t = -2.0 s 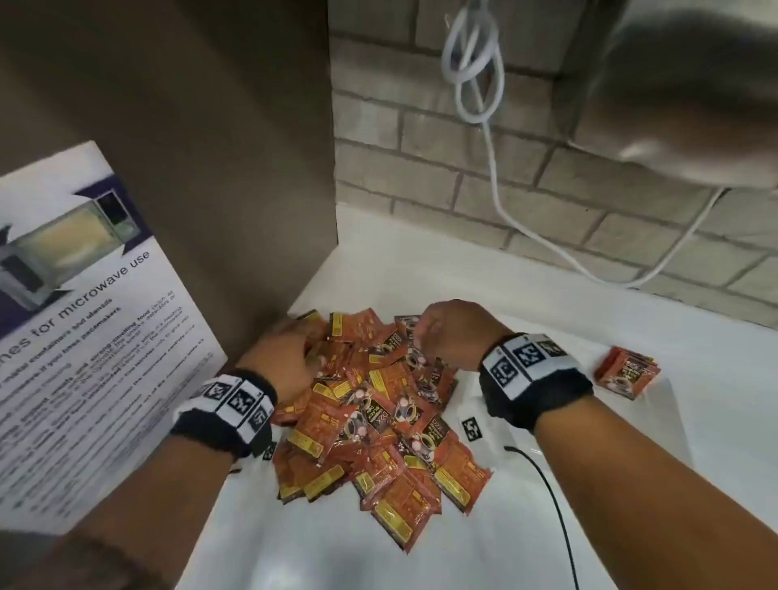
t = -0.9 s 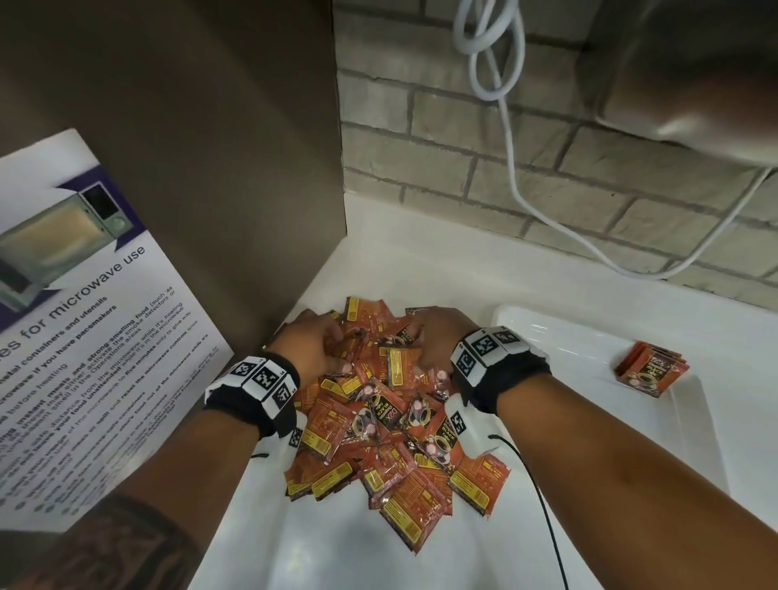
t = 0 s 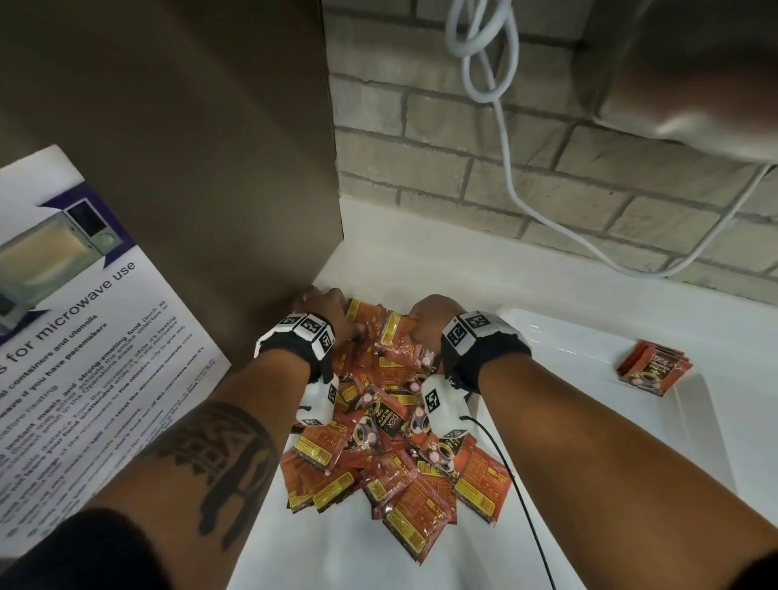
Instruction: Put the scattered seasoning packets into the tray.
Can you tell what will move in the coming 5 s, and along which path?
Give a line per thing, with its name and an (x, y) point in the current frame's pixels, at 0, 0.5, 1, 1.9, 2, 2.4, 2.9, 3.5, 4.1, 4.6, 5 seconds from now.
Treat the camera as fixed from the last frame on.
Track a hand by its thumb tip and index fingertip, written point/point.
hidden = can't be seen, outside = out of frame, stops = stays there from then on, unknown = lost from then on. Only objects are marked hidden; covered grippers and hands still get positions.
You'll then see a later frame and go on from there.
bunch of orange seasoning packets: (397, 332) (420, 310) (427, 306) (566, 370) (566, 390) (555, 425) stops
bunch of orange seasoning packets: hidden hidden (348, 332) (412, 312) (457, 327) (525, 384) (519, 376) (519, 376) hidden hidden hidden
bunch of orange seasoning packets: hidden hidden hidden hidden hidden hidden hidden hidden (405, 326) (423, 301) (434, 333)
bunch of orange seasoning packets: hidden hidden hidden hidden hidden hidden hidden hidden (383, 319) (370, 307) (369, 319)
left hand: (367, 327)/(339, 305) (358, 331)/(333, 313) (351, 375)/(345, 319) (408, 309)/(401, 297) (454, 328)/(447, 314) (521, 385)/(523, 363) (406, 327)/(408, 314) (389, 330)/(380, 292) (375, 320)/(381, 303) (367, 299)/(370, 288) (387, 374)/(386, 368)
right hand: (407, 335)/(416, 329) (419, 308)/(426, 300) (429, 300)/(433, 295) (581, 367)/(574, 355) (583, 386)/(574, 375) (574, 414)/(571, 409) (534, 351)/(512, 360) (410, 350)/(413, 347) (415, 340)/(427, 332) (427, 307)/(441, 306) (420, 347)/(452, 341)

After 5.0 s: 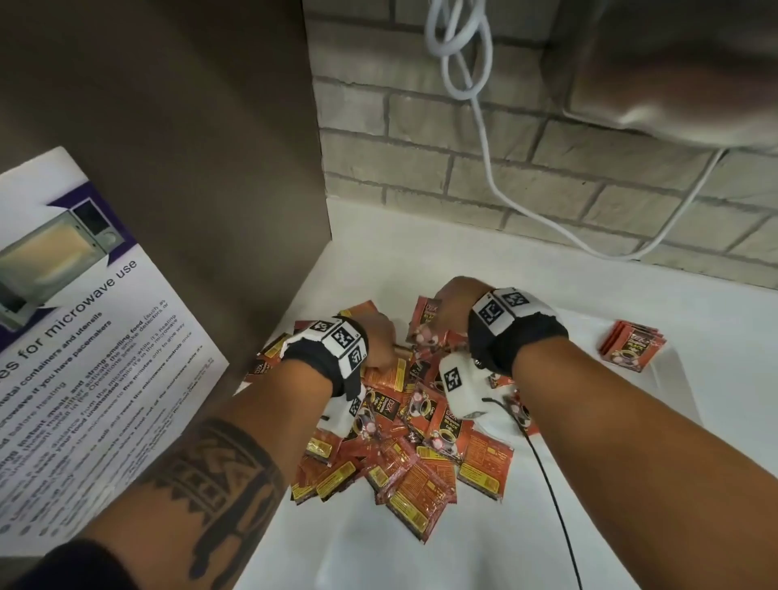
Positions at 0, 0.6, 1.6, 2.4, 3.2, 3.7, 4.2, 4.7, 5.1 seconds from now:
bunch of orange seasoning packets: (427, 321) (413, 356) (559, 354) (546, 390) (546, 390) (546, 390) (546, 390) (546, 390) hidden
bunch of orange seasoning packets: (362, 313) (373, 344) (485, 337) (505, 367) (505, 367) (505, 367) (505, 367) (505, 367) hidden
bunch of orange seasoning packets: hidden hidden hidden hidden (359, 322) (386, 317) (383, 377) (390, 383) (488, 329)
bunch of orange seasoning packets: hidden hidden hidden hidden hidden (318, 310) (338, 345) (338, 335) (384, 319)
left hand: (382, 365)/(381, 360) (355, 342)/(357, 336) (477, 335)/(472, 316) (378, 321)/(378, 304) (338, 352)/(327, 332) (308, 313)/(310, 313) (350, 374)/(325, 343) (348, 356)/(328, 329) (383, 316)/(370, 304)
right hand: (413, 337)/(443, 329) (416, 355)/(432, 349) (561, 350)/(565, 342) (521, 332)/(515, 322) (372, 359)/(381, 324) (397, 312)/(409, 319) (384, 395)/(394, 380) (395, 379)/(406, 376) (490, 325)/(498, 329)

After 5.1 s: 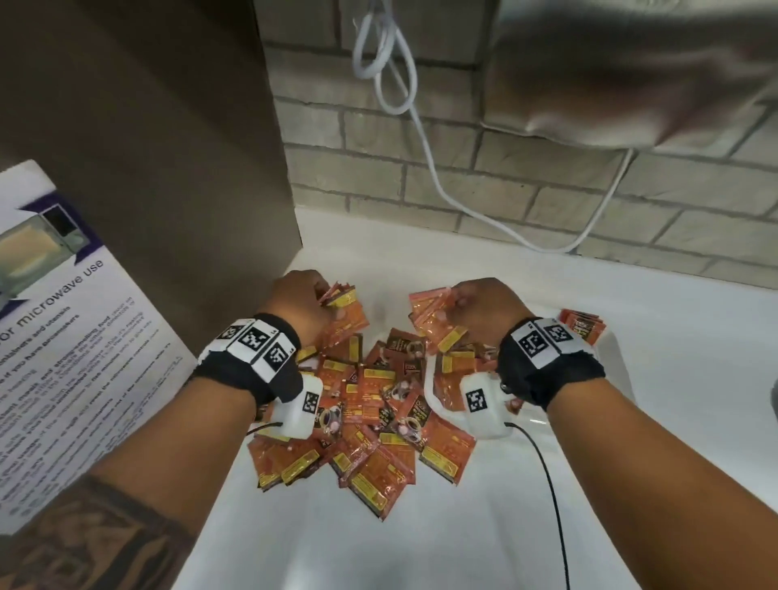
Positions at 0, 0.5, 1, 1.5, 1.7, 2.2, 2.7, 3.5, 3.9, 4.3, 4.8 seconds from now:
bunch of orange seasoning packets: (435, 317) (497, 343) (472, 339) stops
bunch of orange seasoning packets: (342, 313) (464, 354) (455, 356) stops
bunch of orange seasoning packets: hidden hidden hidden hidden hidden (334, 335) (317, 328) (349, 309) (330, 363) (330, 358) (336, 352)
bunch of orange seasoning packets: hidden hidden hidden hidden (288, 323) hidden hidden (315, 328) (323, 325) (320, 332) (313, 332)
left hand: (342, 310)/(329, 300) (459, 356)/(455, 339) (311, 338)/(291, 326) (301, 347)/(298, 324) (287, 334)/(279, 324) (274, 355)/(261, 349) (280, 358)/(272, 336) (306, 352)/(305, 313) (304, 350)/(328, 300) (304, 354)/(312, 320) (307, 339)/(304, 320)
right hand: (439, 315)/(446, 318) (512, 340)/(506, 329) (454, 318)/(441, 317) (340, 348)/(340, 327) (341, 347)/(346, 325) (346, 345)/(350, 334) (318, 330)/(329, 313) (345, 310)/(353, 299) (340, 363)/(339, 351) (343, 365)/(338, 349) (346, 353)/(343, 340)

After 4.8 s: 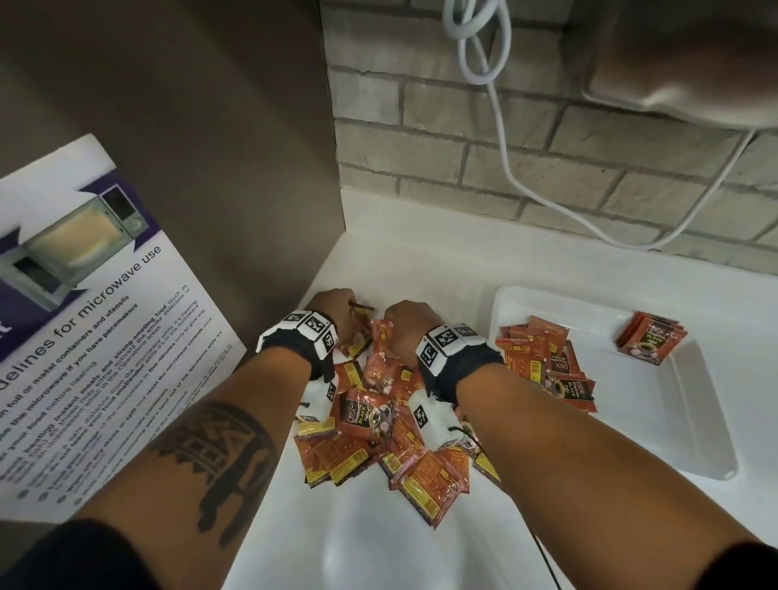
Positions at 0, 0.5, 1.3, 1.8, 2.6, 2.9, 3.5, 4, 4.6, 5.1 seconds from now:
bunch of orange seasoning packets: (383, 344) (501, 277) (553, 352) (553, 352) hidden hidden hidden hidden hidden hidden
bunch of orange seasoning packets: (359, 322) (390, 283) (528, 364) (528, 364) hidden hidden hidden hidden hidden hidden
bunch of orange seasoning packets: hidden hidden hidden hidden (395, 333) (409, 375) (405, 375) (391, 378) (395, 372) (396, 373)
bunch of orange seasoning packets: hidden hidden hidden hidden (314, 347) (342, 349) (357, 337) (312, 347) (328, 348) (326, 346)
left hand: (352, 329)/(349, 309) (387, 293)/(381, 268) (505, 353)/(488, 315) (316, 366)/(289, 356) (319, 371)/(305, 352) (345, 364)/(337, 325) (343, 343)/(342, 318) (311, 361)/(288, 346) (326, 363)/(305, 330) (327, 364)/(308, 334)
right hand: (395, 347)/(391, 333) (500, 276)/(505, 270) (573, 356)/(569, 342) (376, 358)/(365, 353) (391, 336)/(398, 318) (399, 380)/(406, 348) (418, 376)/(427, 370) (402, 406)/(399, 346) (407, 399)/(418, 343) (407, 404)/(417, 339)

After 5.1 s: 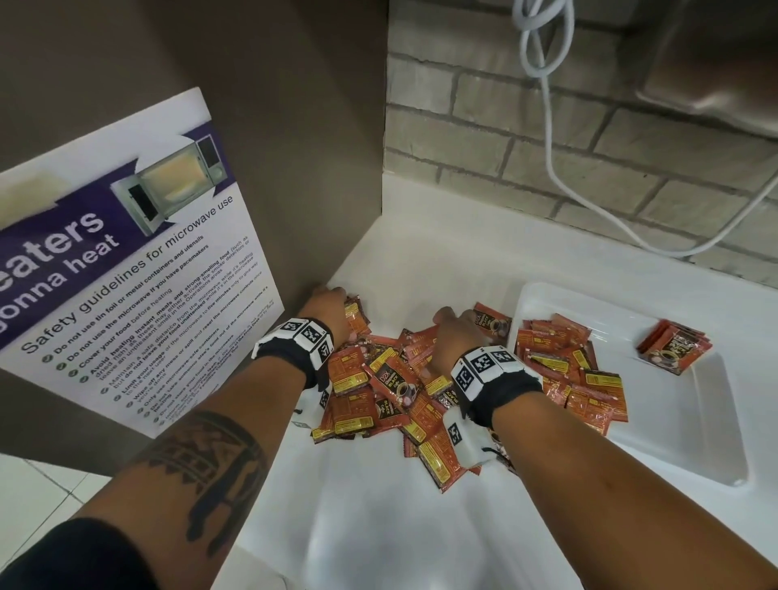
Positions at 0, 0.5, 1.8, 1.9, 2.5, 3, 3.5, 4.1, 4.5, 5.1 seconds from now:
bunch of orange seasoning packets: (419, 348) (427, 345) (586, 362) (586, 362) hidden hidden hidden hidden hidden hidden
bunch of orange seasoning packets: (355, 317) (354, 313) (553, 323) (553, 323) (553, 323) (553, 323) (553, 323) (553, 323) hidden hidden
bunch of orange seasoning packets: hidden hidden hidden hidden (451, 343) (463, 339) (449, 352) (444, 345) (472, 306) (597, 369)
bunch of orange seasoning packets: hidden hidden hidden hidden (426, 335) (400, 299) (407, 369) (406, 359) (408, 334) (552, 346)
left hand: (354, 335)/(339, 305) (345, 326)/(338, 310) (521, 301)/(503, 275) (481, 306)/(464, 288) (428, 351)/(413, 306) (393, 302)/(396, 282) (387, 383)/(413, 339) (388, 370)/(403, 339) (400, 344)/(405, 315) (550, 369)/(541, 331)
right hand: (427, 379)/(441, 321) (447, 363)/(453, 326) (582, 335)/(607, 331) (574, 323)/(592, 309) (478, 355)/(474, 349) (467, 325)/(474, 316) (457, 366)/(465, 350) (447, 347)/(459, 341) (475, 300)/(489, 298) (596, 377)/(603, 367)

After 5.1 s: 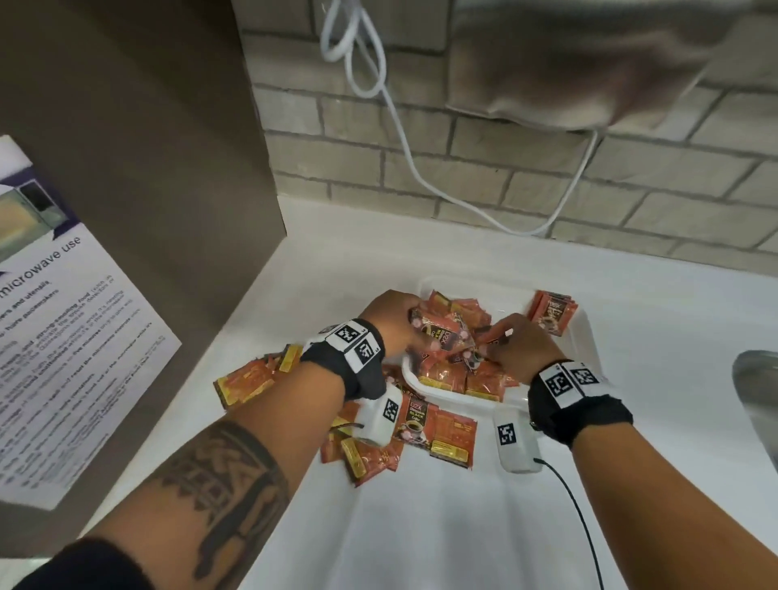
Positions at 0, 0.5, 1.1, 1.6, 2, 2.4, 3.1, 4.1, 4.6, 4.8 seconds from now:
bunch of orange seasoning packets: (484, 343) (485, 375) hidden hidden hidden hidden hidden hidden hidden hidden
bunch of orange seasoning packets: (439, 330) (440, 363) hidden hidden hidden hidden hidden hidden hidden hidden
bunch of orange seasoning packets: hidden hidden hidden (378, 377) (363, 337) (385, 414) (381, 392) (495, 336) (504, 346) (496, 359)
bunch of orange seasoning packets: hidden hidden (391, 325) (328, 313) (323, 353) (336, 392) (338, 381) (390, 318) (463, 331) (464, 332)
left hand: (439, 351)/(431, 319) (430, 350)/(424, 318) (377, 340)/(385, 310) (323, 331)/(321, 296) (329, 386)/(327, 366) (327, 416)/(332, 381) (322, 385)/(328, 337) (379, 315)/(370, 302) (457, 335)/(445, 301) (455, 337)/(446, 300)
right hand: (485, 351)/(489, 340) (483, 349)/(497, 327) (393, 377)/(365, 355) (390, 381)/(383, 360) (366, 339)/(366, 329) (375, 419)/(383, 395) (385, 384)/(385, 378) (493, 337)/(508, 340) (496, 348)/(508, 336) (500, 349)/(508, 328)

